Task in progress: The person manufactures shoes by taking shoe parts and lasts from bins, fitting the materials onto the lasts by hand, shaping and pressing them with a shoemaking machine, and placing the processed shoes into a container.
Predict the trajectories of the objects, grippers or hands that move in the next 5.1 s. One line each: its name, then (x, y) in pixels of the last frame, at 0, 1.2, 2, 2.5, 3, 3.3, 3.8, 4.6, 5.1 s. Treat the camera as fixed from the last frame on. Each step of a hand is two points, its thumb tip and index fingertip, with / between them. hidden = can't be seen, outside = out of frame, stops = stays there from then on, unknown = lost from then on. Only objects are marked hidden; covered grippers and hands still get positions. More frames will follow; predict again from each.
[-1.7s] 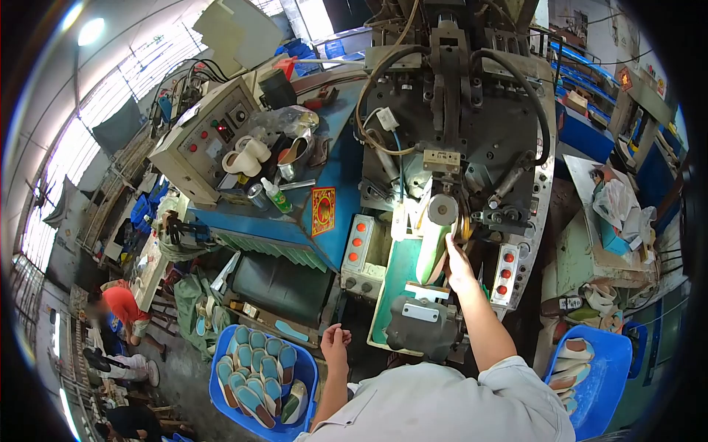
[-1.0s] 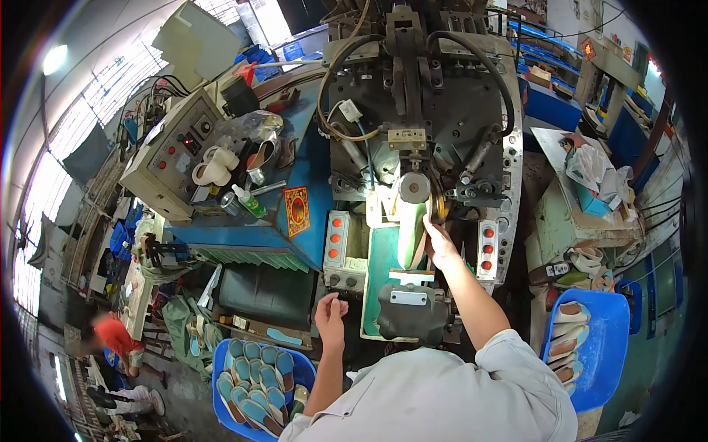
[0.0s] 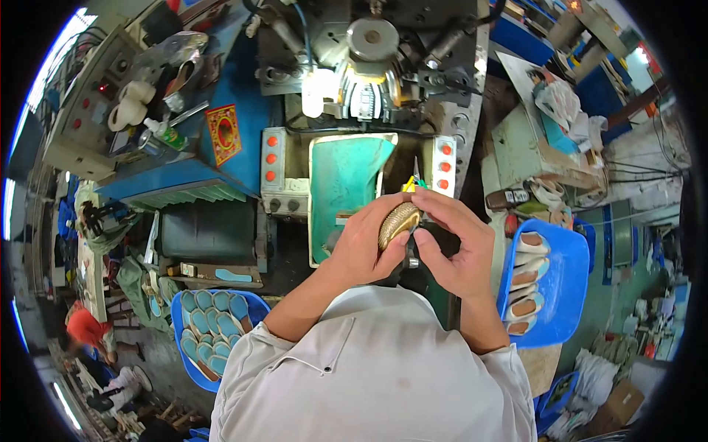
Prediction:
cream shoe with gold toe on green last: (398, 225) (382, 251) (531, 308) hidden hidden hidden hidden (519, 304) (519, 304)
cream shoe with gold toe on green last: (219, 365) (219, 365) (219, 365) (219, 365) (216, 370) (216, 376) (171, 350) (427, 266) (392, 242)
left hand: (403, 235)/(406, 199) (401, 261)/(383, 219) (440, 241)/(438, 224) (274, 296)/(272, 292) (219, 365)/(213, 371) (213, 370)/(212, 372) (230, 334)/(217, 307) (370, 279)/(380, 265) (370, 272)/(352, 256)
right hand: (421, 234)/(425, 199) (388, 264)/(381, 210) (528, 304)/(532, 306) (513, 198)/(524, 189) (412, 204)/(420, 185) (354, 218)/(354, 201) (266, 319)/(238, 318) (433, 269)/(428, 268) (419, 258)/(436, 247)

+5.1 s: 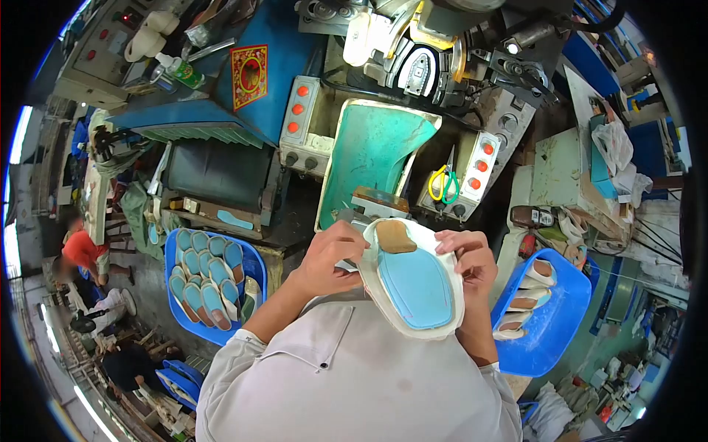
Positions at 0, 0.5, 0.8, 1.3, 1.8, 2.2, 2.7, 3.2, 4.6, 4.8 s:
cream shoe with gold toe on green last: (412, 278) (385, 259) (369, 112) (387, 83) (397, 87) (389, 88) (420, 101) (432, 98) (401, 98) (403, 98)
left hand: (375, 275)/(360, 256) (363, 251)/(370, 229) (387, 125)/(386, 114) (395, 80)/(399, 82) (394, 80)/(396, 85) (396, 75)/(399, 80) (396, 76)/(403, 84) (391, 81)/(403, 91) (391, 88)/(397, 76) (391, 81)/(397, 88)
right hand: (433, 278)/(455, 271) (404, 270)/(411, 234) (437, 130)/(437, 121) (439, 84)/(432, 89) (440, 82)/(429, 87) (438, 83)/(427, 88) (442, 85)/(429, 92) (441, 88)/(422, 105) (437, 84)/(413, 96) (440, 85)/(416, 99)

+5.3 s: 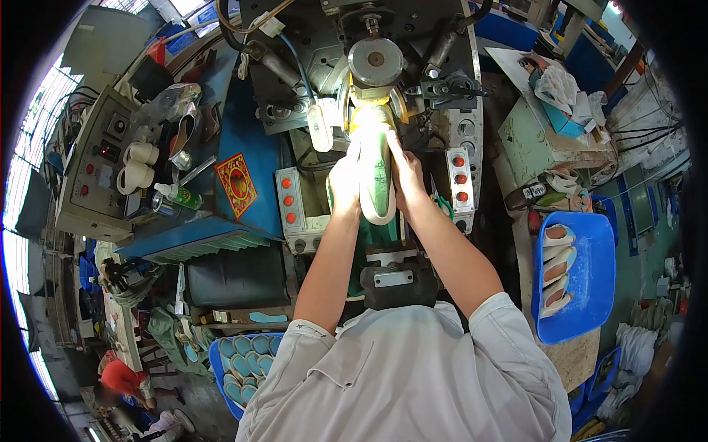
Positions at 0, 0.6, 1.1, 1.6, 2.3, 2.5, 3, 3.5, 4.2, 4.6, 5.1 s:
cream shoe with gold toe on green last: (375, 166) (376, 166) (373, 170) (375, 168) (372, 165) (371, 168) (372, 158) (373, 160) (378, 175) (377, 182) (377, 173)
left hand: (355, 144)/(366, 157) (359, 157)/(366, 163) (367, 138)/(359, 117) (366, 138)/(358, 115) (359, 168)/(366, 165) (356, 169)/(362, 167) (356, 168)/(362, 167) (355, 170)/(362, 168) (342, 283)/(343, 278) (342, 306)/(344, 300) (333, 280)/(334, 273)
right hand: (394, 134)/(386, 153) (394, 142)/(395, 161) (377, 133)/(384, 111) (375, 132)/(377, 110) (399, 153)/(391, 161) (398, 159)/(391, 160) (364, 167)/(405, 154) (365, 173)/(405, 154) (367, 184)/(374, 165) (368, 186)/(365, 173) (371, 188)/(366, 182)

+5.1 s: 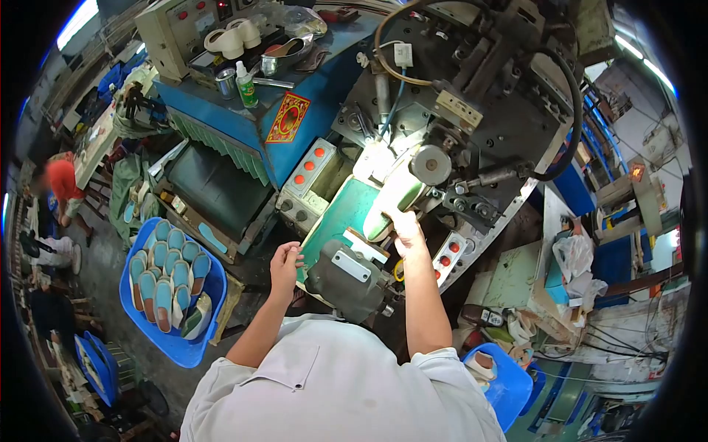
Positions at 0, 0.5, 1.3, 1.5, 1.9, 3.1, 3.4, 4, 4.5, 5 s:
cream shoe with gold toe on green last: (395, 199) (392, 192) (392, 193) (392, 193) (389, 220) (355, 278) (346, 285) (341, 274) (345, 277) (336, 279)
left hand: (294, 248)/(298, 244) (267, 246)/(273, 243) (258, 247)/(264, 244) (266, 235)/(272, 231) (341, 218)/(347, 207) (347, 276)/(370, 269) (336, 276)/(354, 273) (331, 262)/(349, 261) (328, 268)/(355, 263) (320, 262)/(346, 263)
right hand: (382, 205)/(381, 199) (410, 198)/(397, 192) (416, 199)/(397, 192) (416, 198)/(399, 190) (403, 225)/(387, 225) (359, 278)/(360, 245) (330, 287)/(337, 245) (324, 276)/(345, 239) (336, 279)/(345, 241) (324, 280)/(333, 244)

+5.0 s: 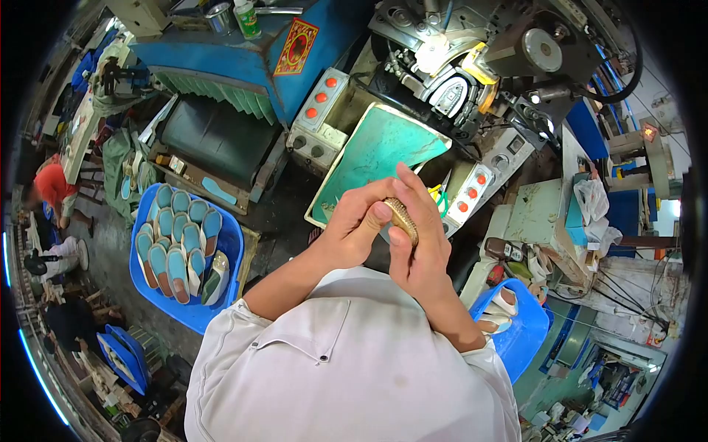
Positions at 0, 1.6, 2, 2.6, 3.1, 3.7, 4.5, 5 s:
cream shoe with gold toe on green last: (399, 222) (524, 338) (469, 354) hidden hidden (472, 354) stops
cream shoe with gold toe on green last: (210, 230) hidden hidden (205, 230) (205, 230) (279, 204) (421, 273) (417, 262)
left hand: (387, 204)/(411, 202) (495, 256)/(494, 248) (412, 226)/(413, 220) (205, 245)/(197, 243) (205, 227)/(195, 223) (250, 255)/(241, 197) (414, 305)/(423, 290) (392, 274)/(400, 285)
right hand: (390, 225)/(401, 180) (498, 334)/(509, 345) (478, 344)/(478, 351) (481, 230)/(505, 224) (389, 210)/(400, 192) (298, 238)/(282, 217) (431, 273)/(439, 264) (431, 262)/(438, 252)

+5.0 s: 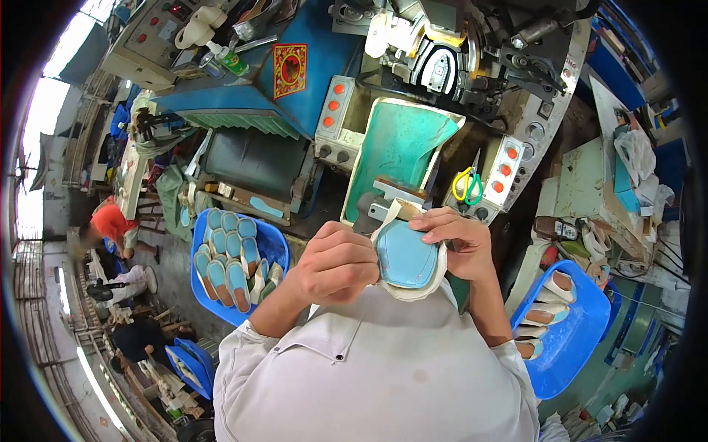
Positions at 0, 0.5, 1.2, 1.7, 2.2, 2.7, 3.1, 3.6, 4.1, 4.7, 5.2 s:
cream shoe with gold toe on green last: (407, 252) (415, 245) (414, 249) (401, 270) (404, 268) (416, 273) (402, 269) (377, 257) (403, 168) (427, 106) (429, 104)
left hand: (365, 265)/(367, 275) (383, 262)/(382, 264) (382, 273)/(382, 273) (368, 275)/(386, 249) (373, 271)/(373, 252) (384, 265)/(392, 255) (381, 269)/(366, 257) (357, 252)/(366, 217) (387, 171)/(385, 135) (415, 81)/(415, 82) (418, 76)/(421, 81)
right hand: (428, 250)/(424, 239) (429, 248)/(429, 233) (424, 257)/(429, 239) (431, 276)/(417, 269) (430, 271)/(437, 264) (436, 271)/(451, 268) (425, 272)/(437, 274) (401, 251)/(413, 244) (420, 166)/(438, 145) (454, 81)/(455, 91) (453, 77)/(452, 92)

